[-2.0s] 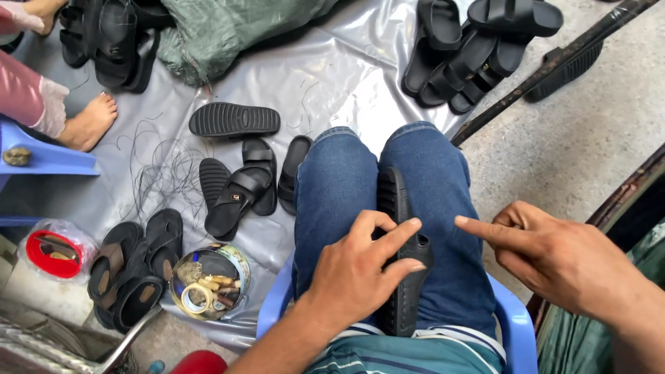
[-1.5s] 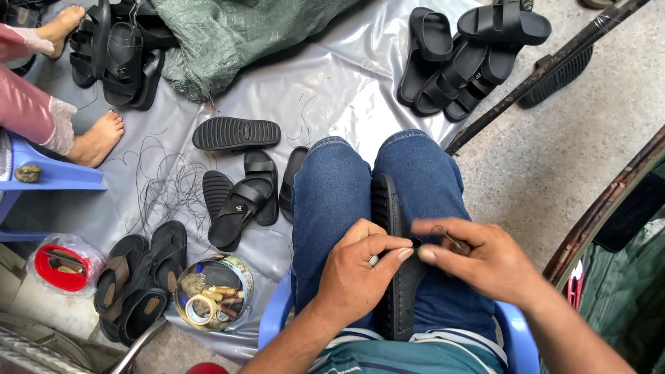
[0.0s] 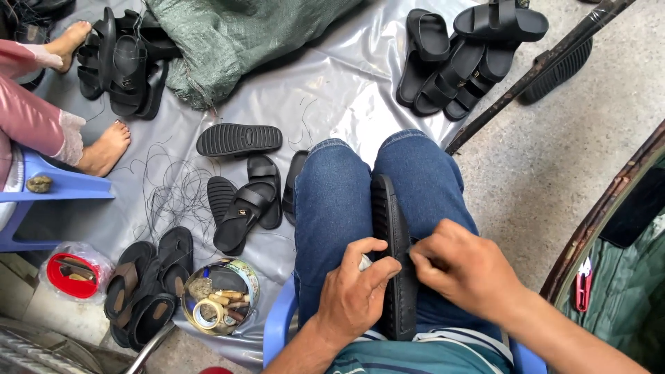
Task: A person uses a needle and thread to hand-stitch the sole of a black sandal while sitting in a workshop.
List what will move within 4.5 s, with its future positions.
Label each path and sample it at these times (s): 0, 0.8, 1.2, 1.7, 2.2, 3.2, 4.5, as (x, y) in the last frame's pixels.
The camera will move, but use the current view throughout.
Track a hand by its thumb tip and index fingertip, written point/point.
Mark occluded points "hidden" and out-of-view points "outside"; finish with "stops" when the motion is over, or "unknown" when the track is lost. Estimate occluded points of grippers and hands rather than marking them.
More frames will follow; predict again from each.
black sandal: (396, 256) (399, 254) (395, 252) (394, 253) (393, 252) (382, 244) (390, 247)
stitching awl needle: (428, 255) (433, 244) (439, 242) (428, 238) (404, 241) (379, 237) hidden
thin black thread: (403, 252) hidden hidden hidden hidden (375, 240) hidden
left hand: (384, 271)/(394, 264) (368, 283)/(378, 276) (382, 272)/(384, 238) (271, 224)/(272, 224) (396, 268)/(382, 247) (393, 266)/(383, 244) (410, 253)/(408, 227)
right hand: (418, 261)/(417, 259) (423, 244)/(412, 236) (420, 238)/(407, 230) (458, 257)/(422, 233) (440, 256)/(400, 235) (405, 245)/(400, 237) (473, 257)/(430, 220)

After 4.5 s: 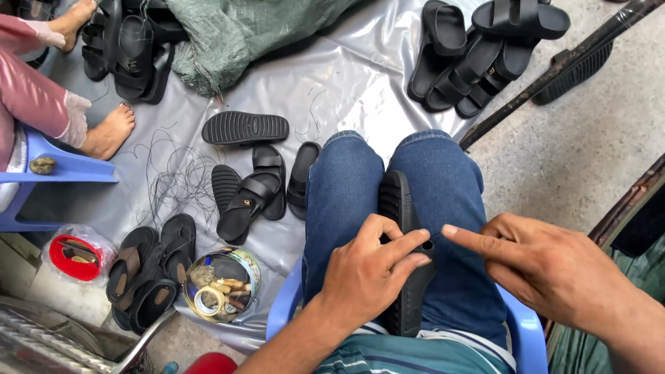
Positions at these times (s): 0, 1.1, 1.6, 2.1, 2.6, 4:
stitching awl needle: hidden (430, 252) (439, 242) (440, 240) (446, 246) hidden
thin black thread: hidden (409, 253) (393, 242) hidden hidden hidden
left hand: (423, 259)/(423, 233) (400, 270)/(400, 265) (374, 260)/(381, 236) (403, 284)/(389, 234) (321, 249)/(345, 240) (403, 262)/(396, 244)
right hand: (487, 266)/(444, 226) (430, 267)/(429, 266) (435, 245)/(433, 236) (418, 237)/(414, 230) (440, 272)/(426, 229) (447, 268)/(418, 234)

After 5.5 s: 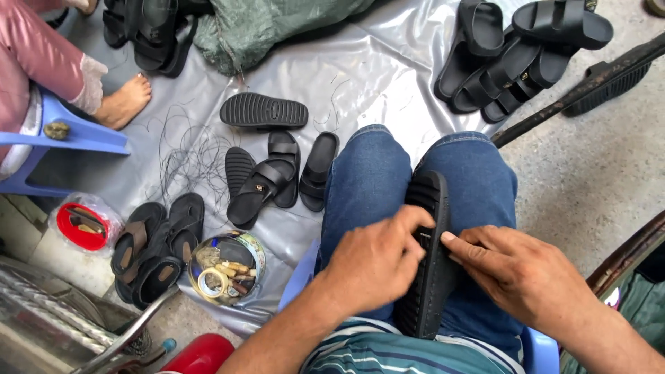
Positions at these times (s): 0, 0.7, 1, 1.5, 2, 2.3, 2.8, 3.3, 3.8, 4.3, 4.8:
black sandal: (427, 255) (431, 259) (440, 261) (439, 259) (435, 260) (433, 261) (435, 260) (436, 260) (435, 257) (433, 259) (427, 251)
stitching awl needle: (425, 234) (447, 244) (458, 249) (477, 257) outside (468, 242) (481, 240) (478, 241) (447, 236) (437, 233) (427, 231)
thin black thread: hidden hidden hidden (447, 256) (444, 282) (440, 284) hidden hidden hidden hidden (424, 236)
left hand: (413, 251)/(427, 223) (408, 255)/(452, 221) (458, 273)/(459, 222) (429, 262)/(435, 256) (420, 286)/(426, 284) (399, 258)/(411, 237) (435, 287)/(426, 228) (302, 196)/(315, 217) (439, 263)/(428, 234) (433, 262)/(431, 242) (441, 261)/(437, 242)
right hand: (463, 265)/(445, 236) (471, 277)/(443, 239) (532, 280)/(490, 229) (465, 262)/(465, 259) (607, 188)/(602, 193) (461, 251)/(459, 240) (454, 238)/(449, 231) (502, 264)/(464, 233) (485, 253)/(445, 228) (477, 262)/(449, 231) (457, 244)/(449, 233)

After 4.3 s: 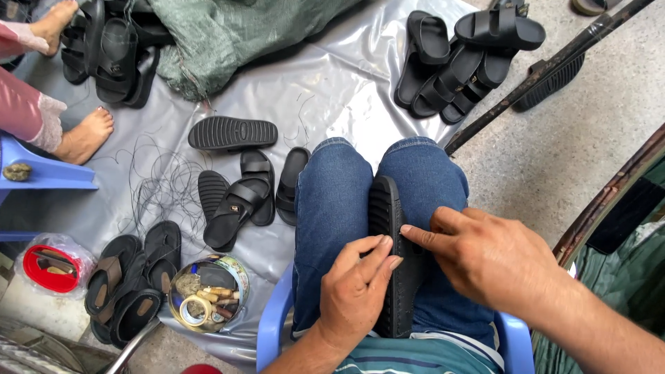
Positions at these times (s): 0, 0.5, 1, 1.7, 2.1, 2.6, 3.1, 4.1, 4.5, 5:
stitching awl needle: (394, 232) (384, 230) (384, 228) (425, 235) (452, 240) (434, 234) (416, 228) (406, 226) (404, 227) (398, 226)
thin black thread: hidden (382, 235) (388, 249) (400, 243) (407, 240) (405, 271) hidden hidden hidden hidden
left hand: (394, 260)/(389, 240) (400, 257)/(392, 239) (382, 264)/(390, 259) (424, 255)/(420, 217) (389, 234)/(392, 232) (383, 274)/(385, 272) (375, 285)/(389, 292) (364, 238)/(360, 221) (396, 254)/(386, 231) (394, 254)/(391, 235)
right hand: (435, 255)/(408, 228) (413, 240)/(404, 230) (417, 245)/(399, 227) (485, 252)/(439, 211) (421, 242)/(427, 253) (536, 179)/(524, 186) (408, 229)/(403, 220) (445, 238)/(404, 220) (444, 240)/(400, 221) (431, 250)/(406, 224)

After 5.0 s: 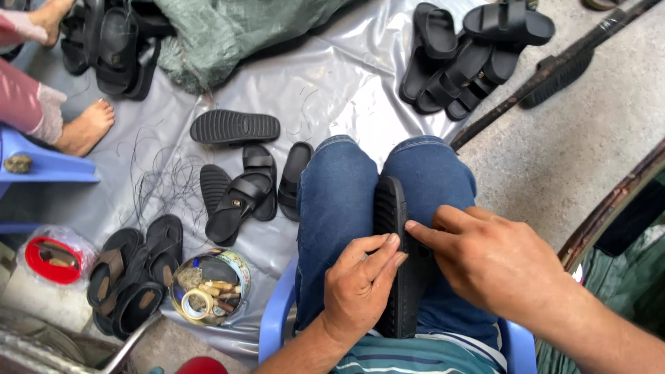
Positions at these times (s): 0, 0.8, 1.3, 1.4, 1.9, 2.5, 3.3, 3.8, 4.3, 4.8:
stitching awl needle: (403, 228) (392, 226) (412, 227) (416, 227) (438, 229) (442, 230) (446, 231) (410, 225) (408, 225) (403, 229)
thin black thread: hidden (397, 257) (432, 211) (430, 216) (414, 242) (415, 234) hidden hidden hidden hidden
left hand: (399, 257)/(396, 238) (393, 265)/(399, 263) (384, 242)/(410, 214) (421, 259)/(416, 212) (399, 251)/(401, 249) (374, 256)/(380, 226) (366, 248)/(387, 216) (404, 258)/(389, 227) (401, 254)/(390, 232) (395, 255)/(392, 239)
right hand: (436, 254)/(411, 226) (429, 245)/(407, 226) (499, 236)/(456, 198) (507, 246)/(464, 204) (432, 240)/(450, 251) (479, 219)/(474, 180) (424, 237)/(421, 234) (446, 234)/(406, 219) (445, 236)/(402, 218) (431, 238)/(402, 224)

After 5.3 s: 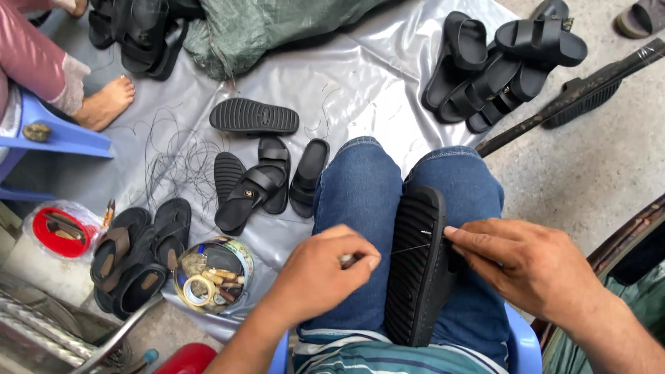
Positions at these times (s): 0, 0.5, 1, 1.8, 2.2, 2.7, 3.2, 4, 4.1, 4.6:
black sandal: (420, 266) (425, 266) (434, 273) (431, 275) (429, 272) (428, 275) (427, 272) (424, 272) (424, 273) (415, 270)
stitching awl needle: (427, 232) hidden hidden (597, 198) (475, 233) (478, 242) (438, 233) (434, 238) (434, 239) (424, 231)
thin black thread: (407, 249) (437, 241) (470, 232) (444, 244) hidden hidden hidden hidden hidden (401, 246)
left hand: (371, 263)/(377, 263) (415, 250)/(439, 223) (457, 246)/(459, 233) (408, 276)/(421, 262) (408, 349)/(420, 364) (397, 254)/(418, 224) (431, 271)/(416, 233) (426, 263)/(424, 243) (424, 269)/(422, 247) (368, 253)/(375, 249)
right hand: (463, 255)/(446, 233) (461, 255)/(442, 228) (521, 259)/(478, 218) (551, 192)/(554, 202) (451, 234)/(443, 227) (451, 244)/(457, 247) (472, 246)/(436, 227) (462, 253)/(433, 229) (463, 248)/(433, 234) (462, 253)/(444, 232)

